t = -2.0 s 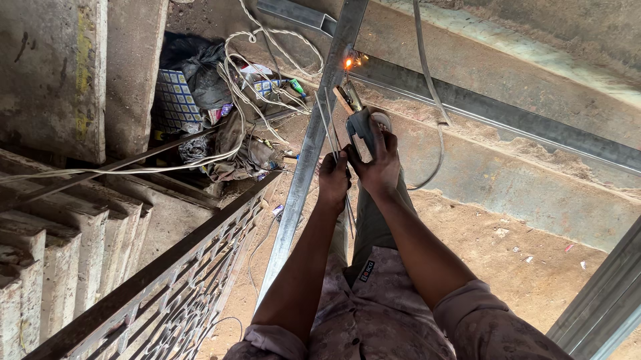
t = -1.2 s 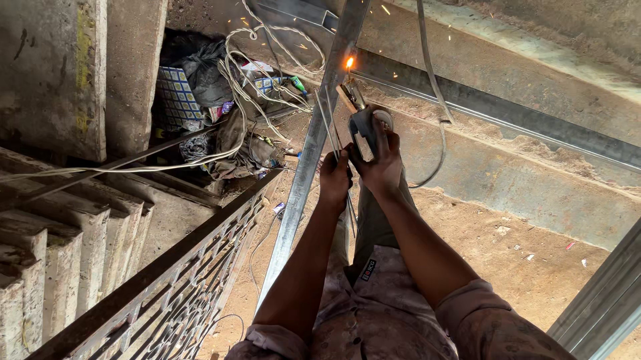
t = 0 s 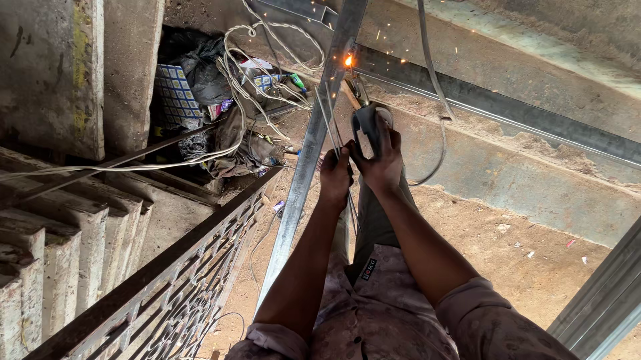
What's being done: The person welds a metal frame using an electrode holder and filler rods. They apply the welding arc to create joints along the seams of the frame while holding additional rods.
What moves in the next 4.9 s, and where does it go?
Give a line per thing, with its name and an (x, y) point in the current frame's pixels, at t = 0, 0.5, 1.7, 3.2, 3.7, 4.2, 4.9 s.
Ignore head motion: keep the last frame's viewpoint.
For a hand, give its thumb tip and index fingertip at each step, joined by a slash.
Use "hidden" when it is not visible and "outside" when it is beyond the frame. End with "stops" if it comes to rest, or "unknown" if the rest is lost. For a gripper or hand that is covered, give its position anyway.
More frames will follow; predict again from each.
black and orange electrode holder: (364, 115) (365, 115) (352, 123) (403, 178) (621, 228) (613, 265) outside
bunch of thin welding rods: (337, 153) (337, 152) (281, 175) (288, 195) (338, 172) (487, 134) outside
left hand: (345, 149)/(351, 153) (345, 147)/(352, 146) (288, 163)/(292, 164) (300, 189)/(304, 194) (354, 175)/(347, 178) (501, 138)/(485, 143) outside
right hand: (352, 144)/(380, 115) (352, 142)/(383, 111) (358, 115)/(347, 121) (406, 174)/(400, 177) (625, 235)/(616, 221) (632, 265)/(611, 259) outside

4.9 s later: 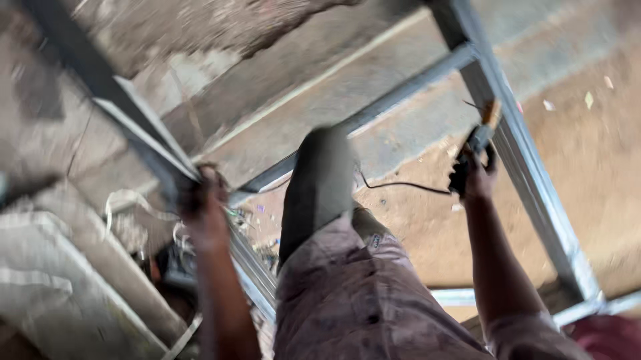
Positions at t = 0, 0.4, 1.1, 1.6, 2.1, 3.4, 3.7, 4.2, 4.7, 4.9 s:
black and orange electrode holder: (475, 147) (459, 146) (416, 123) (514, 28) outside outside outside outside outside outside
bunch of thin welding rods: (190, 175) (139, 173) outside outside outside outside outside outside stops
left hand: (206, 170)/(209, 172) (154, 157)/(154, 164) outside outside outside outside outside outside outside outside
right hand: (466, 150)/(481, 140) (443, 155)/(469, 142) (383, 147)/(434, 110) (457, 60)/(551, 36) outside outside outside outside outside outside

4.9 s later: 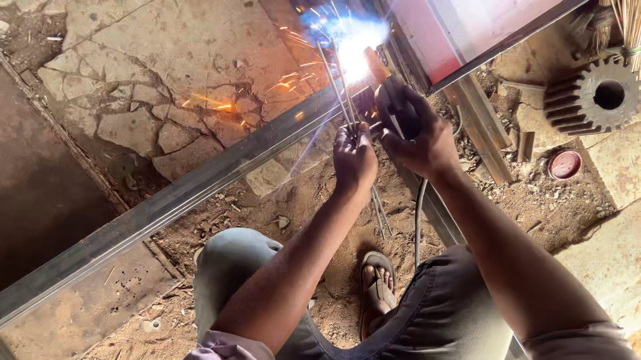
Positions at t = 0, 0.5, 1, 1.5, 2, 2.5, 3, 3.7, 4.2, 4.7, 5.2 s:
right hand: (388, 136)/(406, 86) (384, 131)/(410, 85) (385, 136)/(407, 88) (382, 132)/(407, 85) (386, 137)/(408, 89) (384, 139)/(395, 94) (383, 139)/(407, 90) (384, 133)/(407, 84) (385, 138)/(402, 92) (377, 136)/(398, 91) (386, 140)/(407, 92)

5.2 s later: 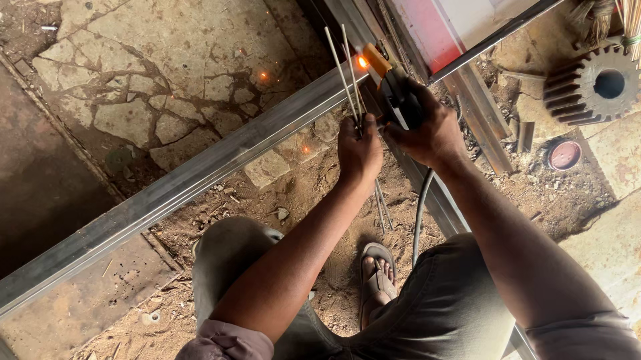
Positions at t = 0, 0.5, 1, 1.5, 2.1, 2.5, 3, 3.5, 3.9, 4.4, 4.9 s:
black and orange electrode holder: (396, 87) (394, 89) (398, 87) (396, 89) (399, 86) (395, 90) (395, 92) (395, 92) (395, 96) (399, 100) (396, 114)
bunch of thin welding rods: (360, 122) (358, 122) (362, 121) (360, 122) (362, 120) (361, 122) (360, 122) (363, 124) (361, 124) (325, 111) (300, 100)
left hand: (370, 117)/(371, 124) (369, 118)/(371, 123) (374, 117)/(376, 124) (370, 118)/(373, 120) (372, 115)/(373, 120) (371, 118)/(373, 121) (370, 120)/(371, 121) (373, 120)/(374, 123) (373, 122)/(373, 121) (333, 102)/(339, 107) (299, 78)/(306, 81)
right hand: (386, 127)/(407, 78) (384, 128)/(401, 77) (386, 125)/(409, 76) (380, 126)/(398, 76) (388, 126)/(410, 75) (387, 129)/(406, 81) (385, 129)/(398, 79) (384, 130)/(402, 79) (380, 129)/(396, 78) (395, 142)/(406, 93) (421, 133)/(413, 100)

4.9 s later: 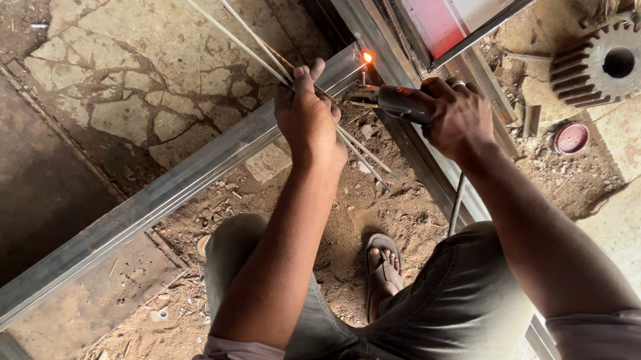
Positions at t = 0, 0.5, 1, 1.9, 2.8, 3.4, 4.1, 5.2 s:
black and orange electrode holder: (399, 102) (400, 96) (402, 97) (400, 94) (404, 93) (402, 102) (402, 91) (272, 84)
bunch of thin welding rods: (301, 90) (317, 92) (316, 94) (322, 94) (323, 91) (327, 94) (327, 94) (150, 176)
left hand: (299, 67)/(305, 70) (317, 68)/(328, 69) (319, 67)/(328, 72) (325, 65)/(331, 68) (332, 69)/(336, 70) (328, 68)/(339, 71) (327, 65)/(333, 70) (93, 111)/(124, 130)
right hand: (425, 121)/(416, 87) (428, 105)/(400, 88) (420, 116)/(401, 92) (425, 107)/(405, 84) (423, 109)/(414, 85) (426, 119)/(407, 91) (427, 119)/(411, 83) (279, 121)/(275, 76)

